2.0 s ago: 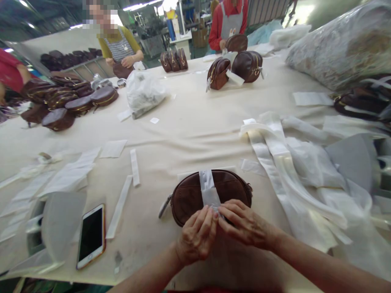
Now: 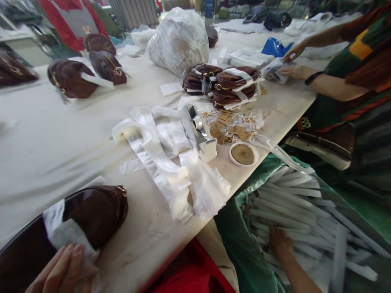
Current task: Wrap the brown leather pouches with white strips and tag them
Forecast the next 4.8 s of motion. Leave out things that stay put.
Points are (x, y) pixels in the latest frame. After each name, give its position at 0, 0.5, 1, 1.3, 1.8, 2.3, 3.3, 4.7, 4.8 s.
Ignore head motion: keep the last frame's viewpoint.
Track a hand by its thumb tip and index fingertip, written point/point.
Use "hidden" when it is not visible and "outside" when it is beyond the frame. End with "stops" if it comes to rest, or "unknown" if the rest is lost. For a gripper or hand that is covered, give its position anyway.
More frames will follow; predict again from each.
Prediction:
brown oval leather pouch: hidden (59, 242) (61, 238) (55, 238) (46, 240) (50, 240) (50, 239) (54, 240) (58, 238)
white wrapping strip: hidden (68, 249) (69, 249) (60, 244) (51, 244) (52, 245) (49, 238) (58, 244) (59, 243)
long white folded strip: hidden hidden hidden (117, 227) (108, 219) (107, 219) (78, 232) stops

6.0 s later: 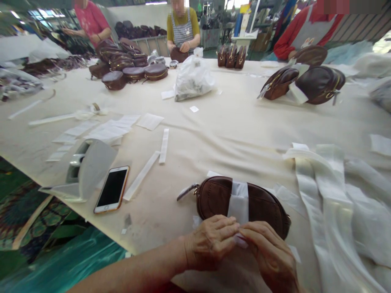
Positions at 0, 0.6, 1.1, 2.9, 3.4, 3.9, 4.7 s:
brown oval leather pouch: (243, 209) (243, 207) (243, 207) (234, 208) (235, 207) (239, 209) (235, 209)
left hand: (233, 248)/(240, 240) (232, 246)/(229, 250) (234, 250)/(241, 241) (228, 241)/(242, 240) (231, 241)/(245, 240) (235, 246)/(241, 238) (235, 246)/(240, 241)
right hand: (249, 236)/(240, 238) (246, 224)/(239, 225) (246, 223)/(240, 225) unknown

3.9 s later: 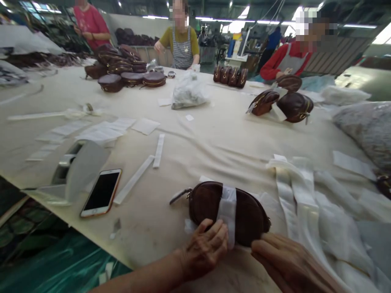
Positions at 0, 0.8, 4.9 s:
brown oval leather pouch: (229, 212) (225, 212) (224, 198)
white wrapping strip: (228, 212) (226, 212) (227, 185)
left hand: (224, 246)/(230, 238) (224, 246)/(229, 241) (238, 220)/(246, 198)
right hand: (251, 243)/(255, 257) (230, 210)/(230, 206) outside

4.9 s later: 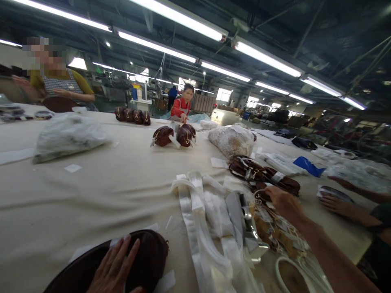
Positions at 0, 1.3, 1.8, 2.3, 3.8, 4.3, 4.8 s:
brown oval leather pouch: (113, 266) (112, 277) stops
white wrapping strip: (116, 243) (113, 276) stops
brown paper tag with string: hidden hidden hidden (172, 273) outside outside outside
right hand: (271, 191)/(270, 191) (222, 247)/(218, 252) (238, 201)/(241, 203) (239, 218)/(236, 220) outside unknown

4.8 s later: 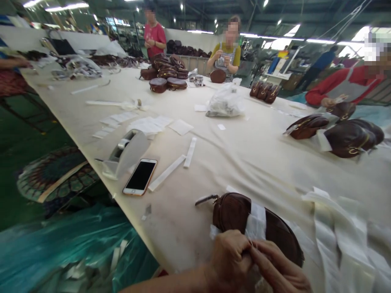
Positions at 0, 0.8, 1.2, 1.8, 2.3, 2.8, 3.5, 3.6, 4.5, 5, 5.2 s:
brown oval leather pouch: (257, 228) (236, 224) (235, 226) (235, 227) (233, 226) (232, 226) (233, 226) (233, 226) (230, 224) stops
white wrapping strip: (257, 222) (262, 239) (264, 232) (263, 235) (259, 233) (257, 235) (257, 234) (257, 235) (253, 233) (251, 239) (252, 241)
long white folded strip: (215, 232) (224, 242) (224, 244) (225, 245) (222, 241) (222, 241) (221, 241) (222, 240) (219, 239) stops
brown paper tag with string: (250, 243) (243, 226) (246, 220) (247, 219) (241, 214) (239, 214) (237, 212) (238, 213) (229, 211) (225, 199) (226, 199)
left hand: (252, 254)/(245, 264) (211, 202)/(215, 199) (211, 201)/(214, 198) (212, 203)/(212, 198) (199, 205)/(202, 201) (196, 198)/(198, 194) (211, 197)/(214, 198) (211, 196)/(213, 198) (206, 194)/(207, 195) (203, 194)/(204, 194) (204, 194)/(204, 194)
right hand: (251, 254)/(247, 244) (226, 191)/(221, 199) (223, 192)/(222, 201) (219, 196)/(219, 203) (213, 195)/(210, 199) (212, 198)/(209, 202) (211, 193)/(210, 197) (212, 192)/(210, 197) (212, 192)/(211, 196) (221, 201)/(215, 191) (223, 201)/(220, 189)

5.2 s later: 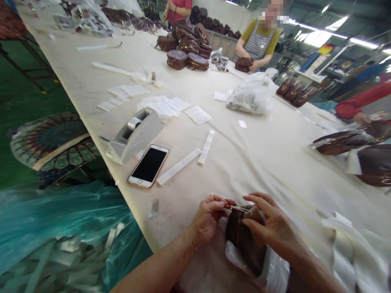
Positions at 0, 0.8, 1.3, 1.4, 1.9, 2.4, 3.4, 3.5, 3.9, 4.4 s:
brown oval leather pouch: (248, 240) (251, 246) (252, 247) (253, 248) (257, 248) (270, 247) (260, 245) (259, 244) (256, 243) (255, 241)
white wrapping strip: (275, 269) (277, 267) (275, 275) (275, 274) (274, 272) (281, 238) (276, 274) (275, 271) stops
brown paper tag with string: (253, 216) (256, 226) (253, 229) (254, 228) (262, 222) (252, 227) (256, 224) (257, 223) (259, 226) (253, 211)
left hand: (227, 205)/(225, 203) (250, 227)/(243, 212) (250, 238)/(245, 214) (247, 229)/(244, 213) (243, 228)/(244, 214) (243, 228)/(244, 214) (244, 224)/(244, 213) (244, 225)/(243, 213) (243, 224)/(244, 213) (230, 207)/(221, 199)
right hand: (247, 217)/(242, 199) (262, 219)/(254, 210) (258, 235)/(251, 226) (259, 232)/(253, 226) (267, 226)/(272, 226) (255, 239)/(258, 243) (261, 229)/(262, 221) unknown

